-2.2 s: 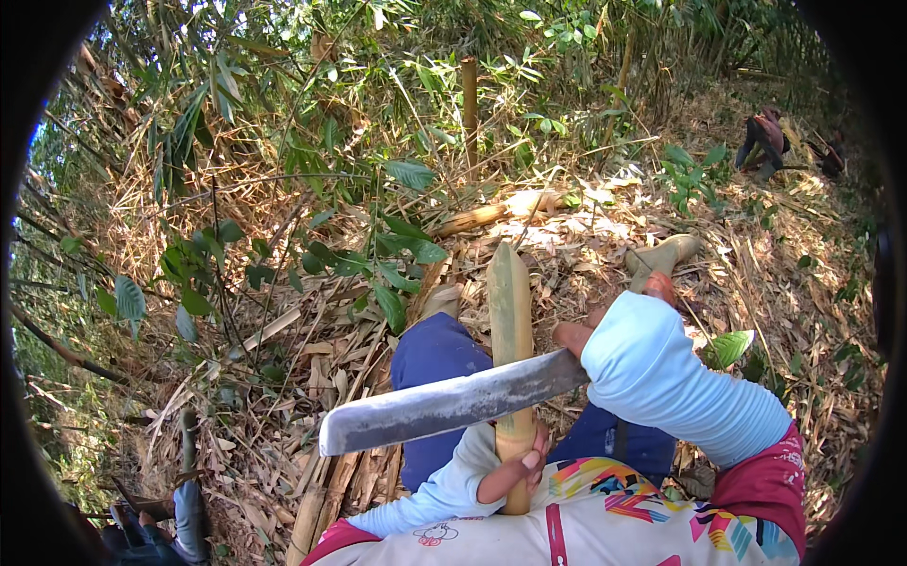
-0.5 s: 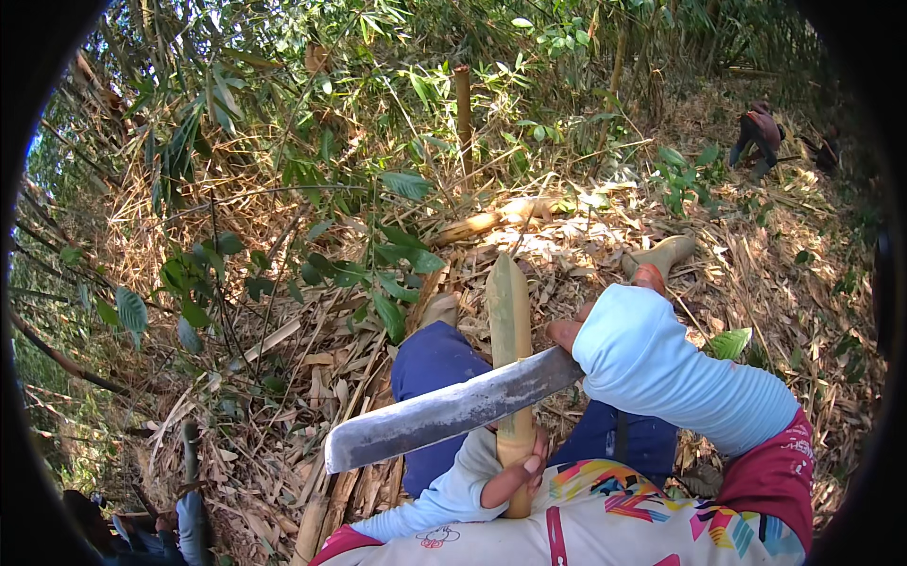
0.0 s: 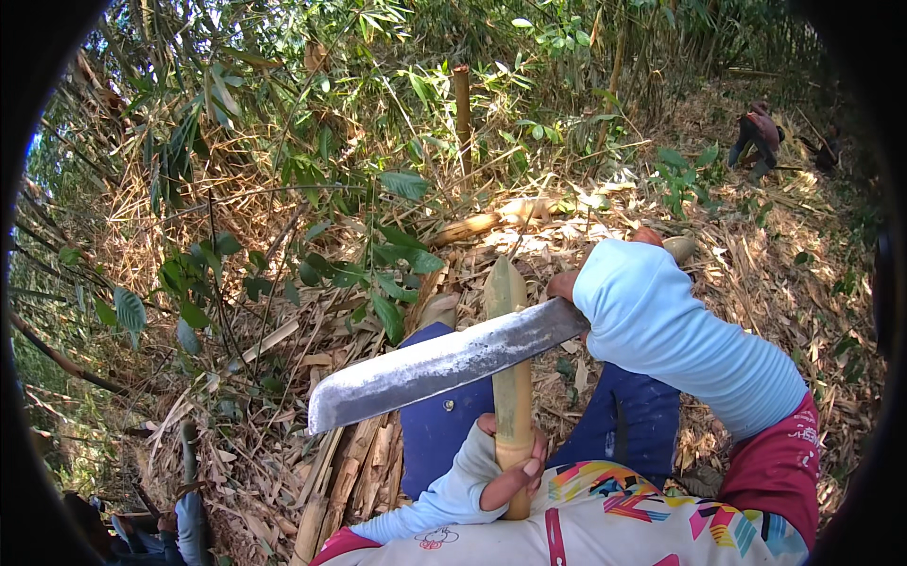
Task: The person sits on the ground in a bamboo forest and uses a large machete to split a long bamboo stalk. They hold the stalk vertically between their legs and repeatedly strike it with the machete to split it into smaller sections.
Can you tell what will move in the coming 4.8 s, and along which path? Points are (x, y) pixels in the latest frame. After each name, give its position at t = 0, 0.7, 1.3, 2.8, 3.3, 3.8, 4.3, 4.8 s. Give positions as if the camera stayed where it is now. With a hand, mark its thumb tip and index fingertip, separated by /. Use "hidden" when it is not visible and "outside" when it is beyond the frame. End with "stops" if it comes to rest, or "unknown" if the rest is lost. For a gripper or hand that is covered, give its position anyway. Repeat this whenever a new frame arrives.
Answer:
machete with wooden handle: (482, 350) (483, 322) (489, 312) (502, 247) (581, 306) (619, 287) (552, 331) (506, 362)
pointed carved bamboo piece: (512, 386) (511, 386) (512, 382) (513, 382) (499, 392) (499, 419) (447, 419) (463, 458)
left hand: (535, 465)/(515, 429) (535, 461)/(514, 432) (534, 460)/(517, 419) (533, 468)/(518, 423) (514, 443)/(515, 401) (524, 437)/(494, 390) (455, 415)/(434, 410) (472, 461)/(446, 451)
right hand: (590, 328)/(568, 296) (596, 299)/(578, 277) (591, 289)/(574, 264) (598, 271)/(597, 257) (610, 376)/(605, 323) (612, 380)/(622, 314) (573, 407)/(579, 360) (566, 424)/(565, 385)

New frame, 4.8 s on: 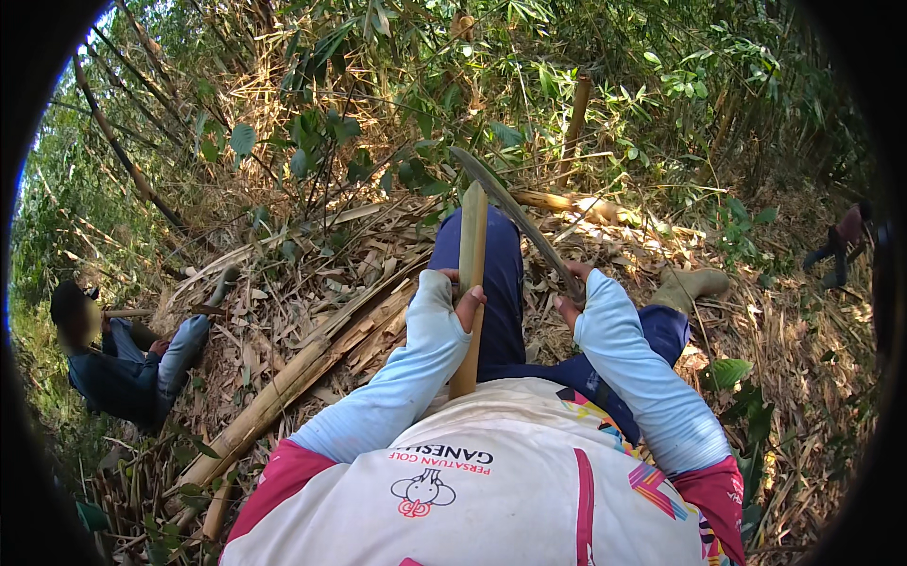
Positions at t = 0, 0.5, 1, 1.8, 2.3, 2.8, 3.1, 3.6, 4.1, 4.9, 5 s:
machete with wooden handle: (530, 229) (530, 208) (492, 178) (497, 182) (564, 192) (599, 202) (542, 202) (473, 296) (452, 311) (453, 299) (449, 297)
pointed carved bamboo piece: (471, 287) (506, 274) (499, 270) (485, 268) (496, 242) (507, 246) (478, 247) (489, 246) (488, 253) (481, 249) (479, 249)
left hand: (476, 289)/(460, 279) (500, 292)/(489, 257) (502, 310)/(483, 262) (483, 297)/(479, 228) (512, 236)/(490, 183) (513, 201)/(514, 181) (483, 208)/(462, 173) (494, 232)/(479, 202) (463, 300)/(455, 258) (467, 286)/(477, 270) (459, 287)/(476, 266)
right hand: (559, 303)/(567, 272) (524, 278)/(543, 248) (491, 248)/(517, 214) (480, 259)/(518, 222) (520, 256)/(548, 242) (548, 272)/(574, 252) (525, 295)/(545, 264) (538, 321)/(530, 277) (523, 313)/(513, 278) (530, 303)/(521, 286) (530, 302)/(523, 287)

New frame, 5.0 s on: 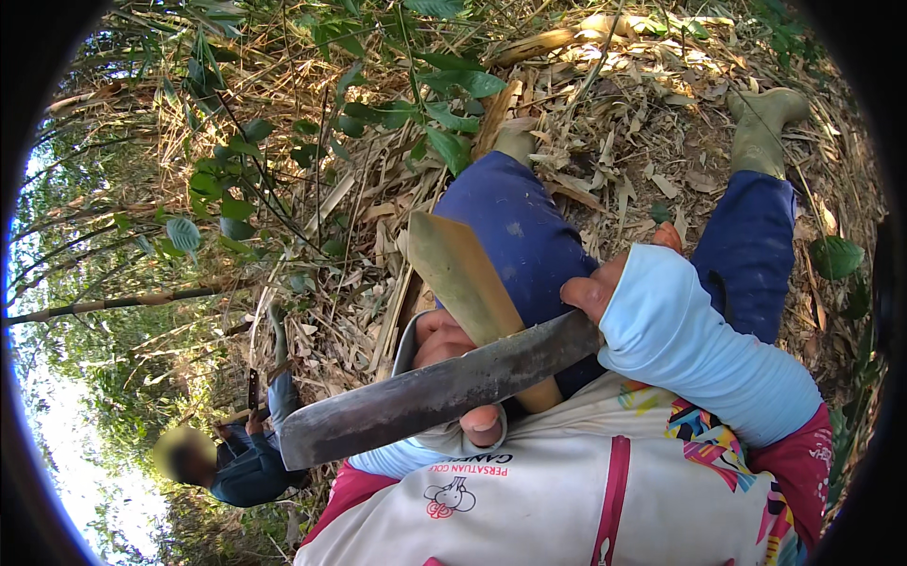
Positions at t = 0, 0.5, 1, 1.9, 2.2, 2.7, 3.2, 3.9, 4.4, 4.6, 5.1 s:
machete with wooden handle: (479, 376) (468, 382) (449, 364) (417, 284) (469, 120) (560, 152) (510, 223) (678, 259) (675, 279) (687, 273) (700, 266)
pointed carved bamboo piece: (486, 314) (476, 313) (469, 293) (470, 314) (493, 332) (505, 326) (490, 323) (496, 329) (518, 323) (544, 321) (508, 316)
left hand: (479, 438)/(495, 348) (474, 430)/(484, 342) (439, 425)/(419, 322) (389, 366)/(341, 249) (465, 338)/(412, 280) (521, 378)/(523, 343) (466, 315)/(485, 272) (516, 287)/(512, 214) (647, 305)/(559, 228) (670, 346)/(595, 257) (618, 360)/(562, 230)
right hand: (603, 319)/(584, 299) (581, 315)/(575, 292) (582, 295)/(558, 265) (565, 257)/(513, 190) (573, 224)/(557, 166) (609, 288)/(615, 214) (585, 357)/(591, 251) (665, 453)/(635, 284) (657, 462)/(620, 343) (662, 455)/(628, 330) (671, 470)/(640, 291)

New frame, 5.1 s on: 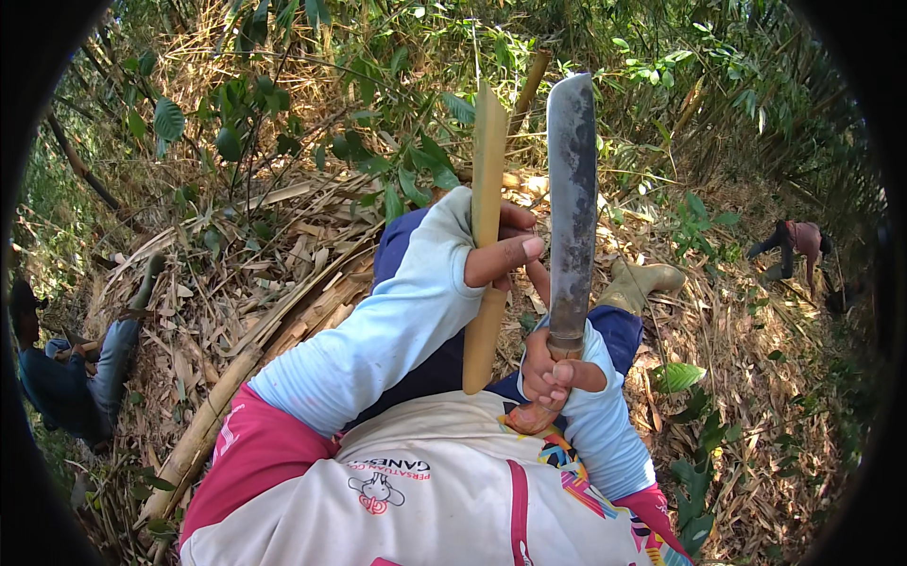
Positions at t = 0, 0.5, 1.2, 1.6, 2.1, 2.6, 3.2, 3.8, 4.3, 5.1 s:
machete with wooden handle: (571, 248) (563, 242) (561, 243) (556, 244) (533, 255) (546, 261) (552, 250) (551, 253) (547, 254) (664, 238)
pointed carved bamboo piece: (485, 238) (491, 184) (479, 195) (478, 223) (476, 237) (497, 238) (506, 234) (505, 236) (500, 246) (502, 259)
left hand: (542, 245)/(516, 218) (556, 183)/(518, 156) (539, 184)/(506, 160) (541, 216)/(511, 191) (534, 218)/(506, 207) (545, 223)/(519, 212) (556, 222)/(536, 216) (550, 229)/(532, 219) (543, 229)/(525, 216) (538, 259)/(537, 240)
right hand: (557, 369)/(534, 277) (549, 372)/(530, 275) (554, 377)/(524, 281) (542, 366)/(525, 280) (568, 352)/(576, 292) (572, 379)/(615, 348) (586, 350)/(617, 332) (615, 350)/(629, 343) (529, 368)/(514, 319) (584, 355)/(606, 308)

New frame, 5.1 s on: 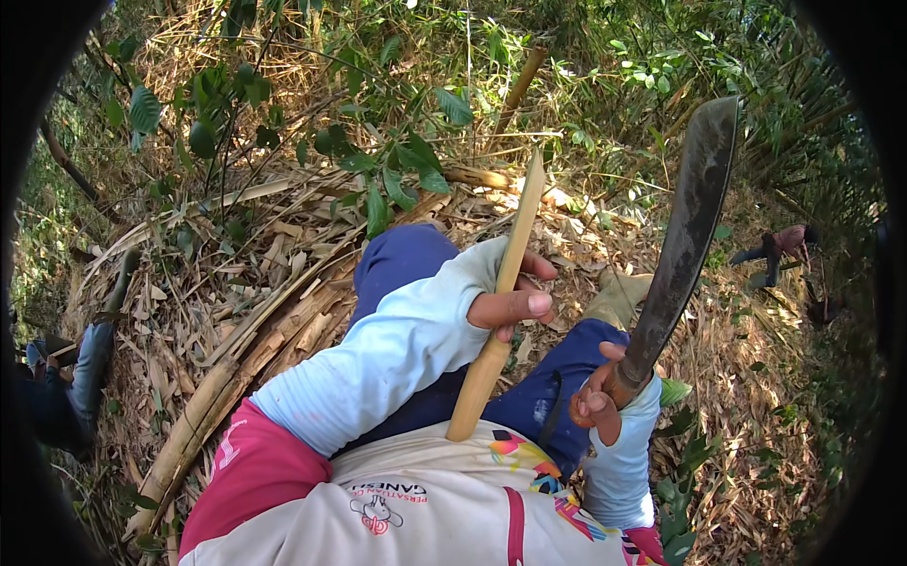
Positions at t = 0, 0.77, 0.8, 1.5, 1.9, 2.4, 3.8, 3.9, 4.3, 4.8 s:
machete with wooden handle: (676, 276) (665, 281) (667, 277) (714, 265) (692, 261) (684, 259) (675, 257) (665, 259) (664, 259) (648, 264)
pointed carved bamboo piece: (505, 294) (506, 295) (507, 296) (584, 337) (582, 348) stops
left hand: (547, 300)/(543, 271) (541, 301)/(542, 296) (540, 304)/(540, 305) (541, 436)/(547, 378) (534, 440)/(538, 386) stops
right hand: (584, 395)/(608, 344) (566, 416)/(605, 352) (572, 417)/(611, 351) (698, 370)/(701, 327) (681, 353)/(685, 318) (676, 351)/(680, 319) (669, 357)/(674, 324) (666, 359)/(671, 327) (663, 362)/(669, 327) (657, 365)/(663, 332)

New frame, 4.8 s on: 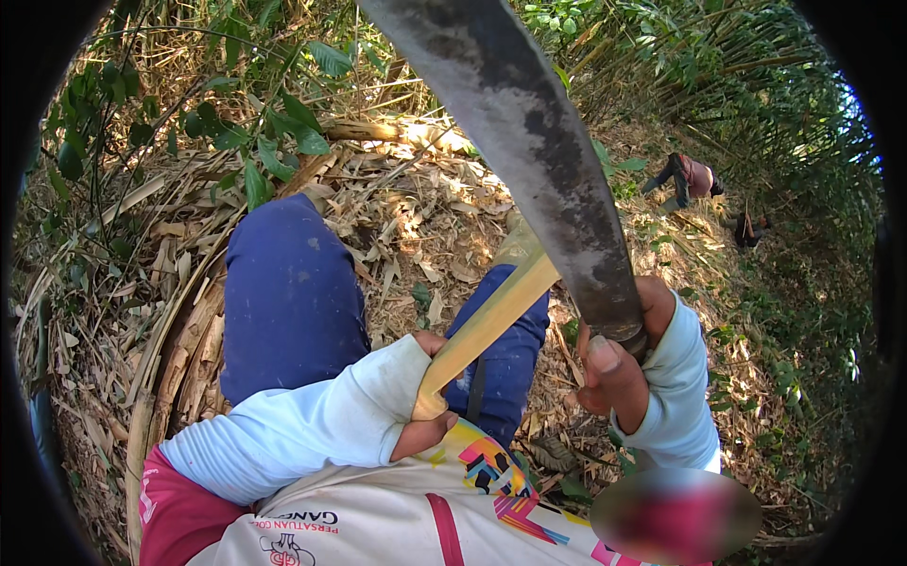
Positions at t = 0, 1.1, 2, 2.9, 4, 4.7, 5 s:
machete with wooden handle: (567, 209) (518, 217) (508, 218) (498, 224) (437, 249) (425, 265) (408, 298)
pointed carved bamboo piece: (488, 323) (491, 312) (491, 314) (487, 313) (483, 303) (487, 298) (484, 304)
left hand: (451, 430)/(454, 372) (453, 426)/(457, 368) (452, 427)/(458, 371) (448, 418)/(459, 365) (444, 404)/(475, 344) (459, 403)/(493, 356) (465, 403)/(497, 360)
right hand: (594, 341)/(596, 293) (574, 354)/(570, 314) (560, 366)/(557, 319) (544, 371)/(540, 331) (514, 384)/(506, 351) (503, 394)/(495, 358) (497, 403)/(492, 370)

